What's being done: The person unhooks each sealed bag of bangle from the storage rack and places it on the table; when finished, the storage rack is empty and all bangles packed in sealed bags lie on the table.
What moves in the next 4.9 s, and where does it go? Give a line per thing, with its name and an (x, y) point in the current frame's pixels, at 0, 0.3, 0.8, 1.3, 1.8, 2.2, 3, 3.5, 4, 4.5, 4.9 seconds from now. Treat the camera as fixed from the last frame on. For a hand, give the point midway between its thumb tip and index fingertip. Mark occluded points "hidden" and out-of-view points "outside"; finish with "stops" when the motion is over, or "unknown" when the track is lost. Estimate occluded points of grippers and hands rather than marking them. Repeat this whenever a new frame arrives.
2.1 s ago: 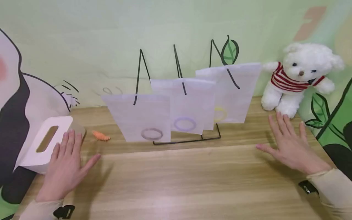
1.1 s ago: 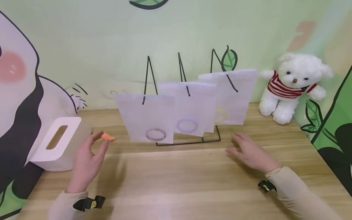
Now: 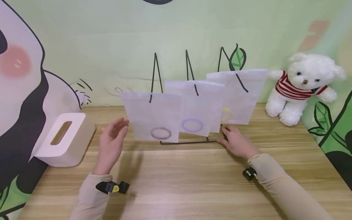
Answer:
sealed bag with brown bangle: (154, 117) (154, 117) (154, 117) (154, 118) (152, 118) (152, 120) (152, 123) (150, 127) (148, 130) (142, 139) (126, 146)
left hand: (128, 122) (128, 121) (131, 119) (134, 119) (134, 118) (135, 117) (136, 113) (132, 112) (131, 114) (123, 120) (104, 126)

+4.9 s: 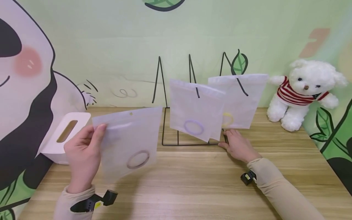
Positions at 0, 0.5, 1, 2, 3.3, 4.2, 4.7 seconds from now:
sealed bag with brown bangle: (128, 144) (110, 151) (85, 164) (74, 174) (95, 187) (96, 187) (98, 186)
left hand: (109, 125) (85, 135) (58, 145) (51, 151) (83, 154) stops

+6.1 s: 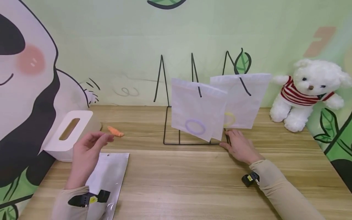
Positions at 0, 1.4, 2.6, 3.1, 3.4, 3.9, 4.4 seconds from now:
left hand: (113, 133) (176, 103) (175, 99) (174, 97) (172, 97) (172, 100) (172, 103)

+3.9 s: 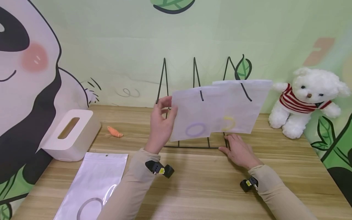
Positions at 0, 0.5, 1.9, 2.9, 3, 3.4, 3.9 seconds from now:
sealed bag with purple bangle: (197, 112) (196, 114) (195, 119) (193, 125) (193, 126) (195, 132) (191, 139)
left hand: (173, 103) (173, 105) (179, 106) (181, 113) (182, 113) (183, 117) (178, 125)

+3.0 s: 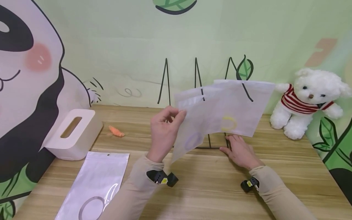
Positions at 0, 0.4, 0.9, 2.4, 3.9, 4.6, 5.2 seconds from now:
sealed bag with purple bangle: (195, 126) (196, 132) (192, 140) (174, 158) (147, 187) (145, 185) (148, 186)
left hand: (183, 113) (184, 117) (180, 124) (152, 134) (134, 155) (132, 155) (132, 158)

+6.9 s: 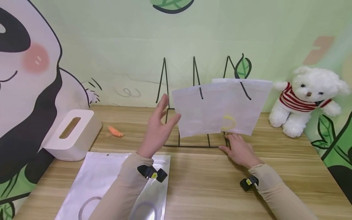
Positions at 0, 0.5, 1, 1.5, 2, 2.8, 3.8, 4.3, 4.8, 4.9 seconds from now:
sealed bag with white bangle: (199, 110) (199, 111) (199, 111) (198, 113) (197, 114) (197, 115) (196, 119) (197, 123) (198, 128) (199, 129)
left hand: (171, 104) (176, 102) (179, 102) (180, 102) (180, 102) (181, 104) (182, 107) (181, 111) (181, 115) (180, 117)

